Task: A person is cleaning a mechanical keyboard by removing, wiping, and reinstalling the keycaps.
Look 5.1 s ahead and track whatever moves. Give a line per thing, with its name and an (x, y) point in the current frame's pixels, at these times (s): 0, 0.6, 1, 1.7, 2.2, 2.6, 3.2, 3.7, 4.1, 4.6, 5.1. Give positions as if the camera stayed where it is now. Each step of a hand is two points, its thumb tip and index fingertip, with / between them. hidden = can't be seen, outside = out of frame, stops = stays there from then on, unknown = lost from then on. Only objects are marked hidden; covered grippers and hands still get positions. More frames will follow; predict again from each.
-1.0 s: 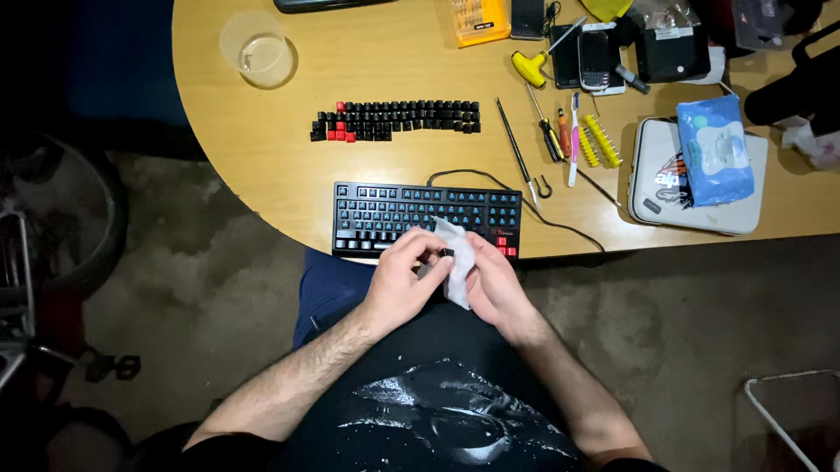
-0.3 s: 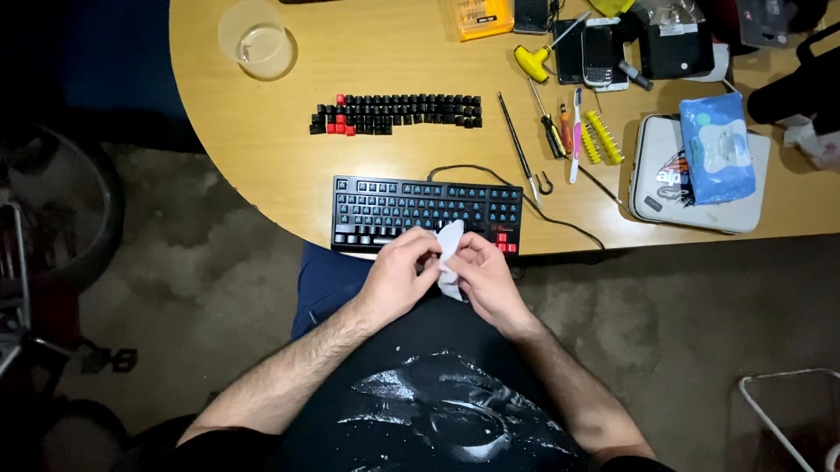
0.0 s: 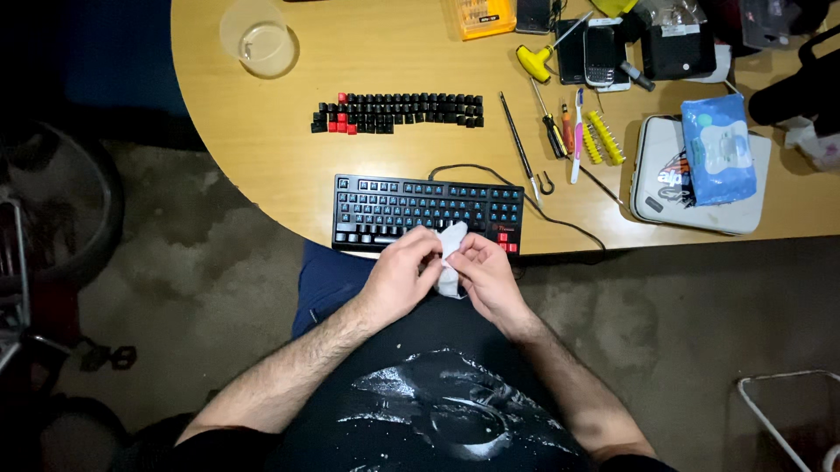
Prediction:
white cleaning wipe: (450, 256) (446, 249) (447, 249) (474, 266) (455, 278) (469, 278) (449, 264) (443, 254) (438, 247) (432, 237) (431, 237)
black keycap: hidden hidden hidden (436, 242) (437, 247) (421, 233) (424, 224) (426, 222) hidden hidden hidden
left hand: (441, 259)/(443, 252) (442, 254)/(433, 254) (442, 247)/(447, 261) (440, 249)/(437, 236) (437, 258)/(439, 240) (419, 241)/(421, 230) (428, 232)/(429, 223) (422, 228)/(424, 218) (414, 208)/(415, 201) (404, 168)/(401, 154) (400, 164)/(395, 157)
right hand: (447, 255)/(457, 254) (443, 245)/(452, 237) (451, 246)/(461, 238) (486, 230)/(493, 254) (444, 249)/(449, 237) (448, 255)/(451, 251) (432, 264)/(431, 230) (422, 256)/(430, 222) (416, 254)/(425, 234) (432, 231)/(435, 202) (429, 223)/(432, 215)

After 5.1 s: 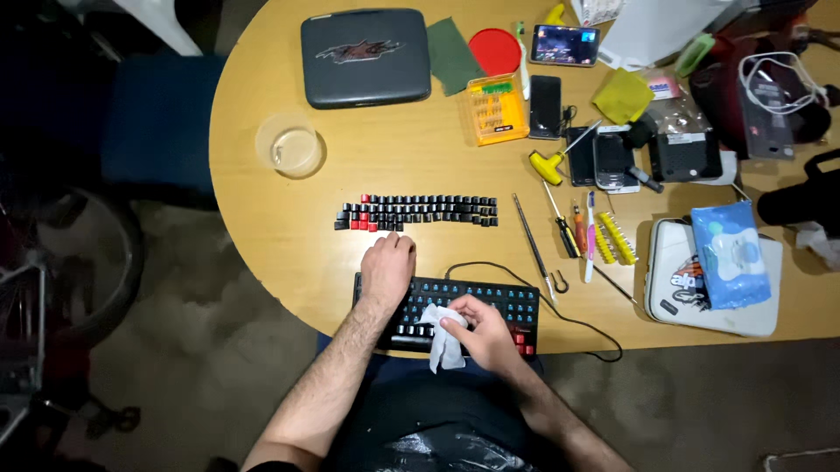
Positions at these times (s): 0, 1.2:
white cleaning wipe: (444, 336) (474, 356)
black keycap: (399, 227) (452, 390)
left hand: (413, 254)/(409, 247) (458, 394)/(458, 379)
right hand: (442, 321)/(444, 313) (474, 369)/(499, 380)

